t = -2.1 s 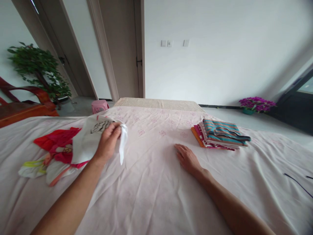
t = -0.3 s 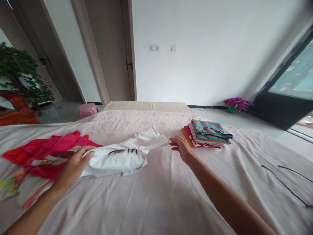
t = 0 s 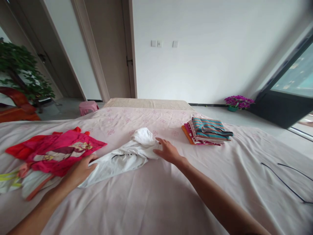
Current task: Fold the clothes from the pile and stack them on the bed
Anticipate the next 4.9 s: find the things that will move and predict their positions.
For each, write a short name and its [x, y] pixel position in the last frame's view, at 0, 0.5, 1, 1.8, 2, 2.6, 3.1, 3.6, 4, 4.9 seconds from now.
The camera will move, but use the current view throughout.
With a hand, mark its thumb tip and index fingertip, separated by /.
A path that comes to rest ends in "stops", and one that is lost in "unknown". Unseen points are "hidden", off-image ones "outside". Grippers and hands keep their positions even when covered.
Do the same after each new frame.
white CHINA print T-shirt: [126, 155] [127, 141] [143, 145] [139, 153] [136, 158] [139, 124] [140, 137] [140, 151] stops
left hand: [97, 164]/[99, 160] [72, 130]/[78, 122] [108, 136]/[106, 133] [78, 149]/[77, 153] [93, 134]/[92, 132] [101, 136]/[102, 134] [101, 155]/[105, 154] [113, 146]/[114, 146] [120, 144]/[118, 137] [90, 181]/[93, 178]
right hand: [156, 150]/[156, 141] [193, 125]/[185, 127] [181, 143]/[179, 138] [193, 148]/[191, 150] [179, 131]/[179, 131] [180, 132]/[178, 132] [182, 153]/[175, 152] [171, 139]/[167, 138] [165, 142]/[165, 135] [188, 173]/[177, 173]

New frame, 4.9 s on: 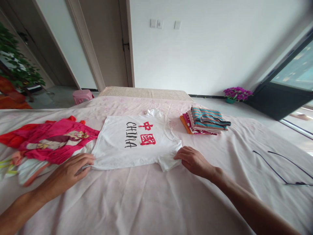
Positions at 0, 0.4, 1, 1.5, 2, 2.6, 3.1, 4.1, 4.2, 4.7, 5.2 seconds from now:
white CHINA print T-shirt: [137, 140] [139, 131] [139, 137] [139, 138] [138, 138] [138, 137] [140, 145] [140, 144] [140, 144] [141, 149] [141, 149]
left hand: [88, 168]/[91, 165] [101, 130]/[100, 129] [101, 144]/[105, 139] [102, 140]/[104, 136] [112, 144]/[117, 137] [103, 158]/[112, 155] [112, 155]/[115, 155] [111, 127]/[112, 125] [109, 127]/[110, 126] [101, 145]/[104, 145] [99, 147]/[102, 147]
right hand: [185, 160]/[175, 160] [174, 123]/[173, 121] [179, 142]/[174, 135] [165, 130]/[164, 128] [162, 136]/[162, 126] [176, 149]/[169, 143] [176, 149]/[169, 145] [164, 121]/[163, 120] [166, 118]/[165, 120] [176, 140]/[169, 139] [180, 138]/[175, 136]

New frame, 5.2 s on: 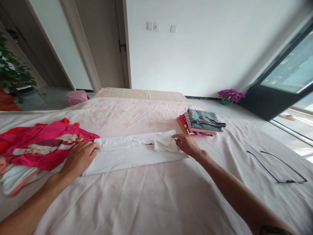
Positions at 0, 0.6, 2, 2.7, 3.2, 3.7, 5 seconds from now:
left hand: [94, 150]/[98, 150] [147, 143]/[146, 141] [100, 151]/[109, 147] [129, 153]/[130, 142] [95, 154]/[98, 146] [93, 155]/[97, 154] [101, 151]/[98, 152]
right hand: [177, 140]/[172, 137] [173, 137]/[169, 131] [181, 150]/[174, 149] [158, 145]/[158, 135] [166, 147]/[162, 138] [171, 147]/[163, 145] [138, 155]/[137, 140]

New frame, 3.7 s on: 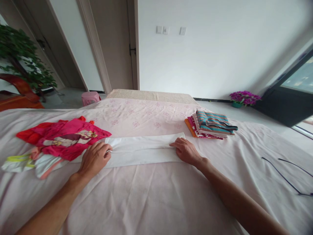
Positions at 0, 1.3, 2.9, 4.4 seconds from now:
white CHINA print T-shirt: [142, 151] [143, 152] [160, 150] [145, 151]
left hand: [107, 150]/[110, 150] [113, 147]/[110, 148] [151, 144]/[153, 135] [130, 145]/[131, 142]
right hand: [179, 148]/[171, 146] [147, 153]/[146, 139] [160, 141]/[158, 139] [149, 159]/[151, 149]

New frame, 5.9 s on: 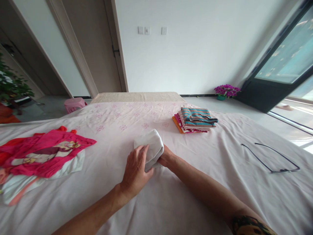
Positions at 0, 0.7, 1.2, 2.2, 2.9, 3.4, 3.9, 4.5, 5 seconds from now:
white CHINA print T-shirt: [151, 148] [152, 150] [152, 151] [138, 152] [146, 151] [126, 152] [122, 153] [125, 153] [126, 153]
left hand: [150, 164]/[149, 146] [149, 166]/[153, 156] [146, 148]/[147, 141] [110, 147]/[111, 140] [136, 144]/[137, 144] unknown
right hand: [147, 142]/[144, 146] [161, 146]/[160, 136] [153, 140]/[153, 131] [158, 140]/[156, 131] [134, 151]/[133, 148] [150, 144]/[145, 139] [152, 151]/[145, 144] [164, 145]/[157, 144] [167, 138]/[158, 132]

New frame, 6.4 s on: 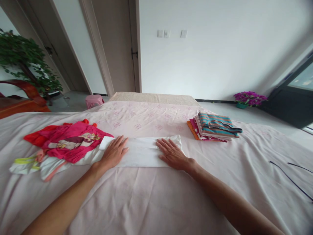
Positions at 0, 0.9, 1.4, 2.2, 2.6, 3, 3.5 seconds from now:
white CHINA print T-shirt: [142, 152] [139, 152] [139, 152] [138, 152] [150, 151] [156, 154] [156, 152]
left hand: [127, 147]/[127, 139] [105, 144]/[99, 143] unknown
right hand: [160, 155]/[157, 143] [158, 148]/[157, 139] [136, 157]/[136, 142] [132, 159]/[131, 145] [132, 159]/[131, 147] [155, 130]/[145, 136] [157, 143]/[155, 134]

